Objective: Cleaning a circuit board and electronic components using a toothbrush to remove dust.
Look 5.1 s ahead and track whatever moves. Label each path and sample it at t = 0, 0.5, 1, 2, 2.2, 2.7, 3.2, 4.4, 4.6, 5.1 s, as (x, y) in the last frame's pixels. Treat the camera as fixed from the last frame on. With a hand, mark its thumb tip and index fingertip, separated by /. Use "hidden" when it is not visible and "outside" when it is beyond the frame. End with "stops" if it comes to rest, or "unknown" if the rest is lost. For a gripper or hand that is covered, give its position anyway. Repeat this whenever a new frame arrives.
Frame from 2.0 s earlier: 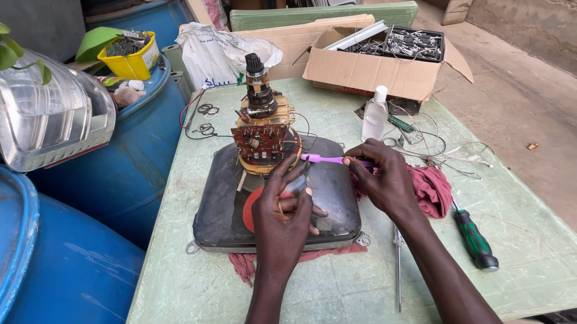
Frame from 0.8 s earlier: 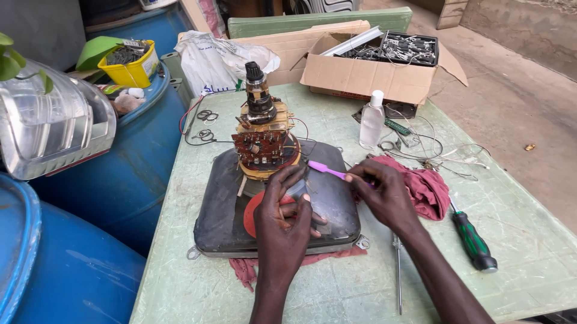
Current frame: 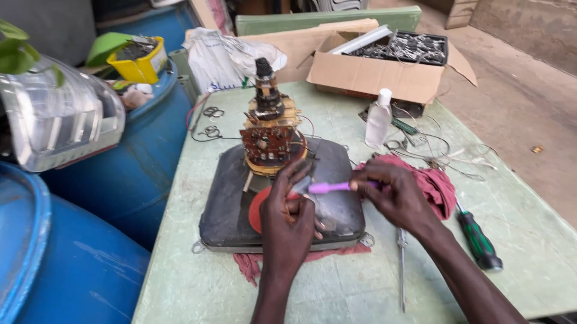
purple toothbrush: (344, 186) (352, 169) (346, 166) (360, 240) (374, 238) (390, 228) (390, 212) (368, 144) (335, 145) (324, 150)
left hand: (309, 201)/(304, 160) (308, 203)/(304, 158) (300, 202)/(302, 157) (298, 196)/(302, 161) (300, 197)/(302, 162) (298, 199)/(302, 162) (301, 198)/(303, 164) (306, 203)/(298, 172) (288, 210)/(281, 181) (279, 209)/(251, 174)
right hand: (354, 185)/(348, 187) (358, 167)/(354, 168) (352, 163)/(349, 166) (377, 233)/(374, 232) (388, 237)/(386, 233) (400, 229)/(399, 227) (398, 208)/(397, 209) (339, 170)/(335, 174) (318, 169)/(312, 168) (321, 173)/(310, 169)

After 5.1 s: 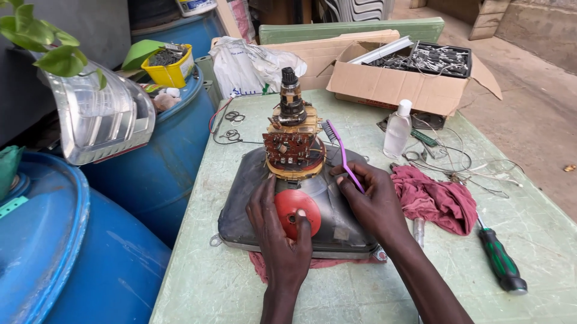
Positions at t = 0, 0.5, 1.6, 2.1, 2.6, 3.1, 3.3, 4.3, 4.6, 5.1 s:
purple toothbrush: (343, 157) (347, 180) (356, 176) (340, 167) (339, 178) (415, 165) (385, 182) (357, 216) (354, 216) (369, 236)
left hand: (297, 213)/(272, 177) (261, 193)/(258, 167) (307, 182)/(308, 172) (308, 183)/(307, 174) (308, 182)/(307, 175) (307, 185)/(306, 176) (310, 182)/(309, 169) (311, 193)/(319, 190) (317, 196)/(324, 196) (322, 196)/(326, 199)
right hand: (340, 179)/(329, 176) (332, 200)/(322, 189) (367, 199)/(361, 172) (348, 188)/(342, 180) (351, 207)/(344, 192) (424, 189)/(413, 176) (396, 208)/(384, 198) (370, 233)/(356, 236) (366, 237)/(358, 229) (387, 257)/(387, 253)

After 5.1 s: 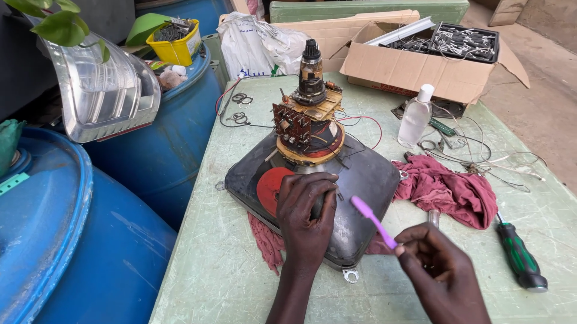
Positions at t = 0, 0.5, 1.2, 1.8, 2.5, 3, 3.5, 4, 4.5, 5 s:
purple toothbrush: (379, 227) (383, 212) (387, 158) (366, 137) (355, 135) (384, 161) (393, 158) (389, 188) (388, 230) (393, 244)
left hand: (332, 184)/(337, 188) (330, 185)/(339, 188) (326, 188)/(314, 163) (321, 188)/(307, 163) (319, 189)/(310, 166) (322, 197)/(325, 173) (339, 210)/(289, 175) (304, 192)/(272, 160) (285, 185)/(259, 132) (302, 162)/(286, 105)
right hand: (397, 250)/(398, 245) (397, 233)/(398, 233) (334, 179)/(331, 167) (331, 167)/(343, 184) (322, 164)/(329, 177) (357, 186)/(352, 195) (387, 176)/(381, 160) (389, 209)/(385, 182) (387, 246)/(378, 218) (399, 271)/(389, 244)

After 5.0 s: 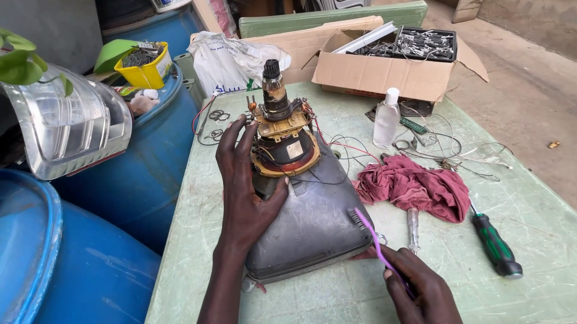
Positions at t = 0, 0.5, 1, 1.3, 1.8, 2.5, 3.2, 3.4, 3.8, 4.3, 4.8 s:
purple toothbrush: (378, 248) (350, 218) (350, 202) (346, 195) (333, 200) (320, 200) (316, 202) (330, 205) (338, 199) stops
left hand: (279, 177)/(254, 124) (288, 156)/(238, 105) (283, 151)/(226, 96) (278, 148)/(232, 99) (278, 149)/(240, 102) (275, 150)/(238, 104) (275, 155)/(234, 107) (283, 175)/(229, 108) (287, 179)/(238, 111) (284, 181)/(242, 119) (287, 180)/(242, 121)
right hand: (386, 273)/(374, 248) (366, 249)/(357, 211) (373, 234)/(357, 202) (370, 228)/(358, 199) (354, 231)/(341, 203) (341, 231)/(327, 199) (331, 231)/(320, 203) (343, 232)/(332, 204) (350, 229)/(342, 205) stops

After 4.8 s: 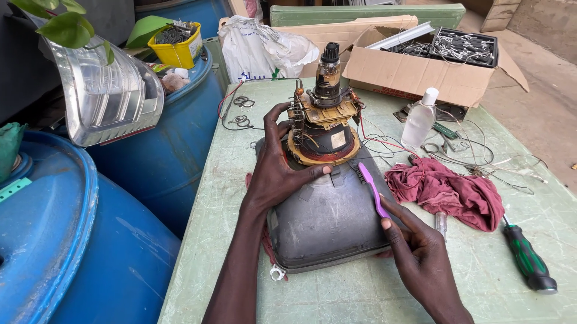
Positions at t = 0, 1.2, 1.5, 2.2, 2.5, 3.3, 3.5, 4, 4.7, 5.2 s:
purple toothbrush: (376, 195) (383, 186) (378, 159) (409, 148) (355, 163) (414, 189) (404, 214) (390, 148) (382, 139) (375, 136)
left hand: (331, 168)/(290, 104) (322, 166)/(290, 107) (317, 160)/(287, 106) (318, 160)/(291, 111) (324, 162)/(290, 105) (307, 154)/(293, 109) (287, 147)/(291, 110) (294, 152)/(291, 108) (301, 147)/(289, 101) (302, 148)/(288, 102)
right hand: (383, 226)/(378, 198) (391, 187)/(384, 175) (384, 159)/(388, 159) (414, 146)/(421, 148) (366, 161)/(369, 160) (425, 201)/(419, 203) (388, 232)/(397, 212) (366, 166)/(360, 161) (363, 167)/(371, 173) (356, 161)/(361, 169)

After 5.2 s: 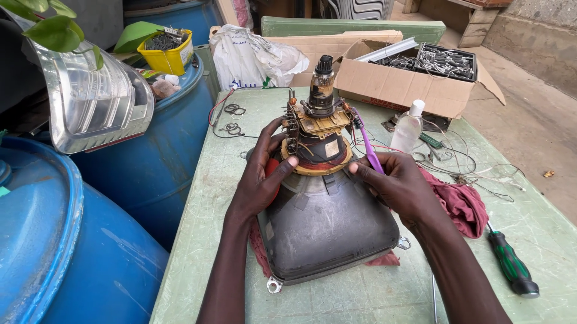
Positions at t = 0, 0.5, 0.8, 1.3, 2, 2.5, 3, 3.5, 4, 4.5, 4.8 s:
purple toothbrush: (367, 144) (379, 150) (380, 187) (359, 174) (402, 214) (411, 194) (386, 246) (390, 232) (418, 194) (371, 188) (363, 173)
left hand: (296, 156)/(282, 110) (299, 157)/(282, 110) (301, 163)/(284, 115) (302, 168)/(283, 115) (274, 148)/(282, 116) (257, 142)/(275, 124) (236, 132)/(259, 121) (256, 137)/(270, 133) (304, 178)/(277, 107) (319, 185)/(277, 105) (317, 184)/(278, 107)
right hand: (348, 168)/(353, 177) (382, 162)/(373, 185) (389, 191)/(388, 210) (367, 173)/(363, 170) (373, 242)/(388, 225) (386, 223)/(393, 200) (360, 272)/(380, 224) (382, 253)/(389, 204) (403, 203)/(410, 204) (382, 191)/(373, 179) (368, 173)/(370, 169)

